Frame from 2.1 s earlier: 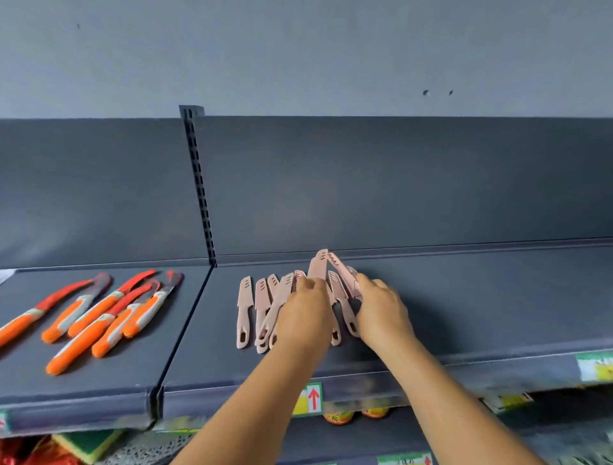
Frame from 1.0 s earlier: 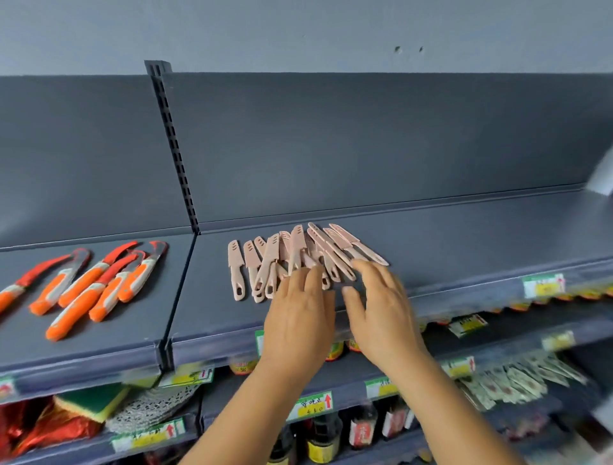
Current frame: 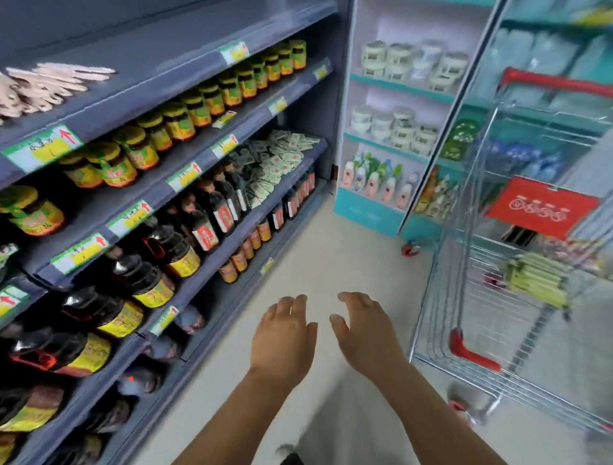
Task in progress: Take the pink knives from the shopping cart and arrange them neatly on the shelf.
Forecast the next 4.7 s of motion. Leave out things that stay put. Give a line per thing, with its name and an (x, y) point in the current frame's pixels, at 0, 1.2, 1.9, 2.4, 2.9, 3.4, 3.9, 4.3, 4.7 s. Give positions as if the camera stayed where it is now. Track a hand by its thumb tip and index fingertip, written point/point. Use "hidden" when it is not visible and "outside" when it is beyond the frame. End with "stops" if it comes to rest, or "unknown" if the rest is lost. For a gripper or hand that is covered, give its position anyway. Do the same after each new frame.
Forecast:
bunch of pink knives: hidden (446, 255) (446, 255) (446, 255) (445, 253) (453, 254) (487, 254) (531, 225) (518, 174)
bunch of pink knives: hidden (462, 253) (462, 253) (462, 253) (458, 253) (467, 254) (505, 256) (545, 227) (542, 177)
left hand: (314, 314)/(305, 283) (543, 294)/(531, 274) (489, 253)/(475, 239) (469, 265)/(447, 250) (452, 271)/(442, 250) (457, 272)/(446, 251) (492, 275)/(483, 256) (547, 233)/(541, 238) (526, 197)/(523, 179)
right hand: (334, 311)/(338, 291) (571, 302)/(570, 292) (507, 247)/(516, 235) (468, 261)/(482, 244) (469, 271)/(470, 256) (480, 271)/(479, 254) (506, 268)/(503, 254) (540, 237)/(535, 237) (552, 196)/(541, 180)

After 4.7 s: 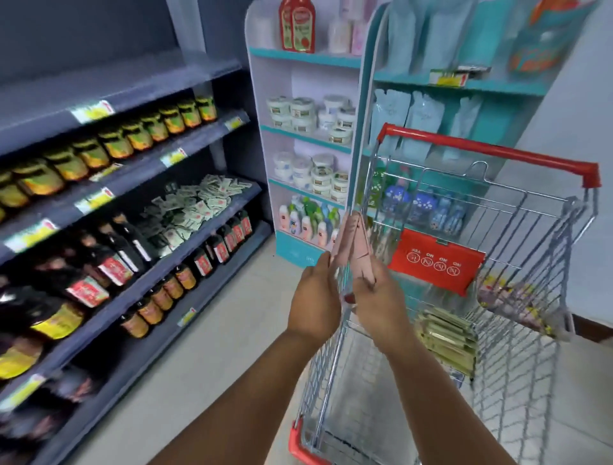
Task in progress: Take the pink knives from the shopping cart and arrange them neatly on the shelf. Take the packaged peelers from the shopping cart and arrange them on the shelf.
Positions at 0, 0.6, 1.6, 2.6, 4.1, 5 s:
bunch of pink knives: (342, 245) (79, 227) outside outside hidden hidden
bunch of pink knives: (362, 251) (118, 223) outside outside hidden hidden
left hand: (330, 277)/(334, 254) (48, 279)/(36, 235) outside outside (105, 437)/(130, 395) outside/(381, 457)
right hand: (360, 274)/(356, 255) (117, 262)/(122, 222) outside outside (135, 429)/(168, 399) outside

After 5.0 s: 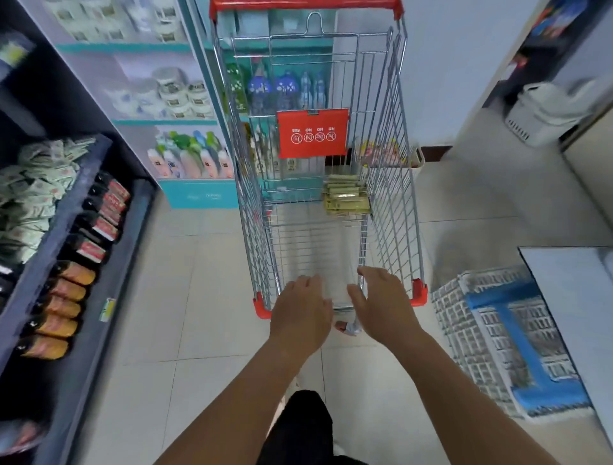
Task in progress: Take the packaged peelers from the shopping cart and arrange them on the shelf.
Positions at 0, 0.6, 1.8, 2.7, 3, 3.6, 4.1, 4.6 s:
bunch of yellow packaged peelers: hidden hidden (333, 190) (307, 205) (308, 207) (300, 203) (292, 199) (254, 137)
bunch of yellow packaged peelers: hidden hidden (351, 203) (331, 226) (334, 220) (319, 218) (316, 217) (291, 164)
left hand: (327, 290)/(321, 270) (307, 181)/(298, 158) (332, 196)/(330, 186) (311, 213)/(295, 210) (304, 214)/(293, 207) (309, 200)/(296, 206) (294, 203)/(285, 202) (262, 146)/(251, 142)
right hand: (350, 282)/(357, 266) (334, 176)/(346, 163) (336, 190)/(337, 187) (320, 212)/(343, 199) (327, 203)/(338, 197) (306, 203)/(314, 206) (313, 200)/(320, 200) (283, 154)/(281, 143)

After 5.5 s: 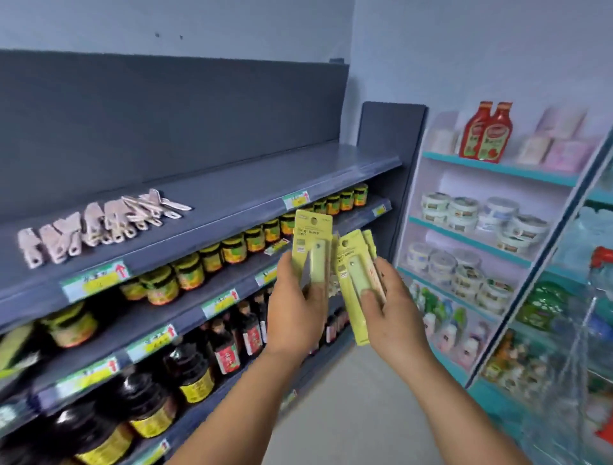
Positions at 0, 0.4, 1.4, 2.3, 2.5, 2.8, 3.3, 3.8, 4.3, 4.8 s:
bunch of yellow packaged peelers: (312, 254) (268, 178) (240, 169) (252, 172) hidden hidden hidden hidden hidden hidden
bunch of yellow packaged peelers: (359, 281) (308, 191) (260, 175) (275, 176) stops
left hand: (320, 276)/(315, 252) (271, 198)/(269, 179) (254, 177)/(241, 178) (362, 191)/(364, 182) (409, 229)/(412, 222) (481, 304)/(486, 296) outside outside outside outside
right hand: (366, 286)/(370, 256) (314, 194)/(316, 175) (266, 170)/(264, 172) (366, 191)/(377, 186) (416, 235)/(430, 230) (492, 298)/(509, 310) outside outside outside outside

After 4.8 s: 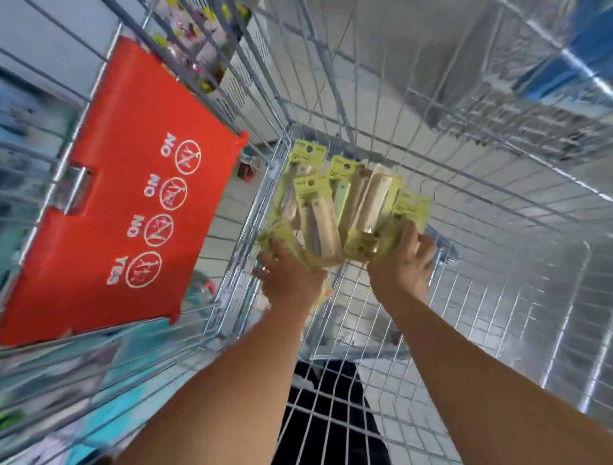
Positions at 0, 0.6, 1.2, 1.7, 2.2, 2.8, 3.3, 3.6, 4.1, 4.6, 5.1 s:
bunch of yellow packaged peelers: (290, 249) (293, 239) (313, 216) (310, 219) (310, 220) outside hidden hidden hidden hidden hidden
bunch of yellow packaged peelers: (402, 225) (404, 225) (365, 206) (350, 203) (363, 216) hidden hidden hidden hidden hidden hidden
left hand: (322, 268)/(267, 237) (307, 260)/(280, 226) (329, 238)/(292, 222) (322, 247)/(299, 223) (336, 239)/(305, 226) unknown
right hand: (387, 263)/(405, 219) (383, 245)/(412, 228) (349, 216)/(386, 215) (332, 220)/(374, 210) (345, 231)/(373, 220) unknown

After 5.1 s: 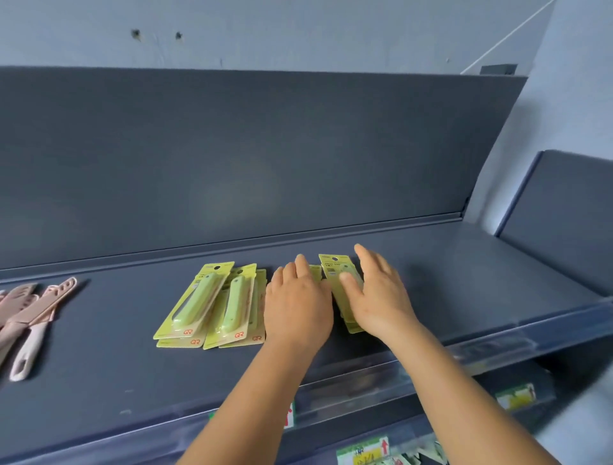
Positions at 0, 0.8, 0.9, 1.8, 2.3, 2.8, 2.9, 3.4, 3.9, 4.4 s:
left hand: (322, 272)/(296, 248) outside outside unknown
right hand: (344, 268)/(358, 239) outside outside unknown

